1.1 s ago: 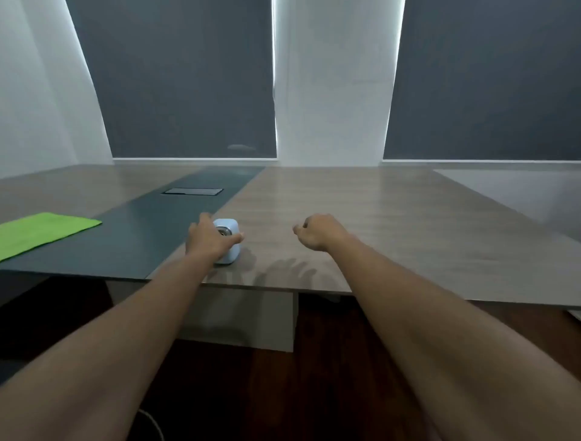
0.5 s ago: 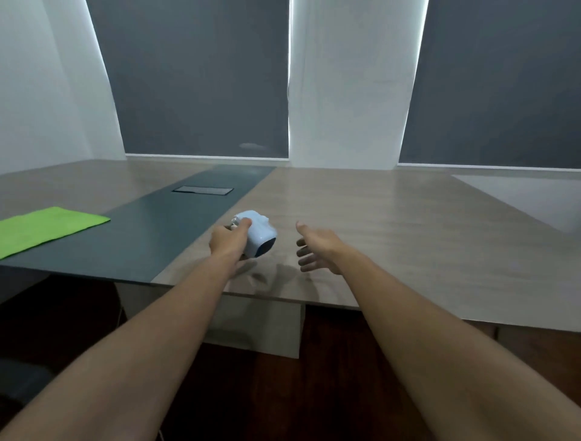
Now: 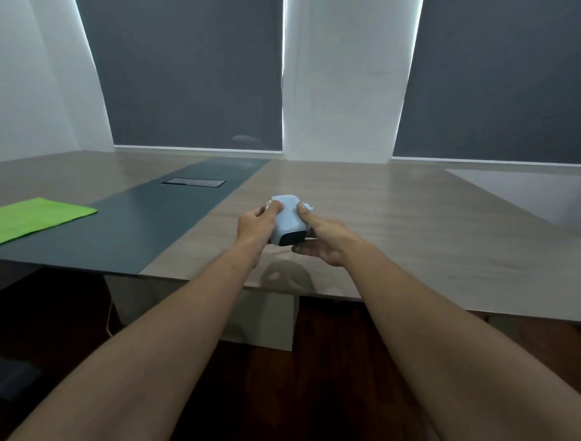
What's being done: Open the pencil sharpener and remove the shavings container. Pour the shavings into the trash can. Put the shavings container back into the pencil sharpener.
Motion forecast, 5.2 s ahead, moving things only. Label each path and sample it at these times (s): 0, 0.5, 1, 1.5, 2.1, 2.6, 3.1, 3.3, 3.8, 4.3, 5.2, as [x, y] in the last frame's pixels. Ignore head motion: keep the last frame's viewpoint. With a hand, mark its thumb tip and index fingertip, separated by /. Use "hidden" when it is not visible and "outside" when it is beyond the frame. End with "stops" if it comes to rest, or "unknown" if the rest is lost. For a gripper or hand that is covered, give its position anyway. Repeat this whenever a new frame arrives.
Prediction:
light blue pencil sharpener: [288, 220] [317, 216] [301, 233] [310, 244] stops
translucent blue shavings container: hidden [342, 223] [346, 237] [379, 242] outside outside outside outside outside outside outside
left hand: [281, 206]/[281, 210] [309, 203]/[301, 202] [306, 231]/[288, 213] [320, 208]/[304, 195] outside/[577, 264] outside outside outside outside outside [544, 303]/[520, 291]
right hand: [295, 206]/[292, 223] [341, 204]/[338, 217] [352, 232]/[358, 224] [385, 247]/[390, 231] outside outside outside outside outside outside outside

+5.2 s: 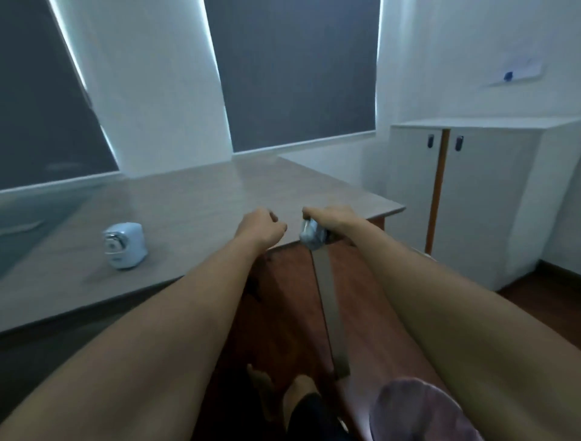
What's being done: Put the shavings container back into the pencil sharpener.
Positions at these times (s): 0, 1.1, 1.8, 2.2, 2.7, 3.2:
light blue pencil sharpener: [125, 246] [115, 240] [94, 219] [66, 211] [57, 202] [23, 237]
translucent blue shavings container: [312, 234] [162, 231] [141, 215] [124, 207] [107, 200] hidden
left hand: [283, 226]/[277, 224] [118, 234]/[98, 225] [84, 212]/[84, 206] [55, 199]/[57, 190] [47, 191]/[51, 180] [21, 231]/outside
right hand: [301, 211]/[312, 227] [161, 216]/[174, 220] [144, 202]/[151, 208] [126, 193]/[138, 196] [103, 190]/[116, 195] [69, 206]/[75, 225]

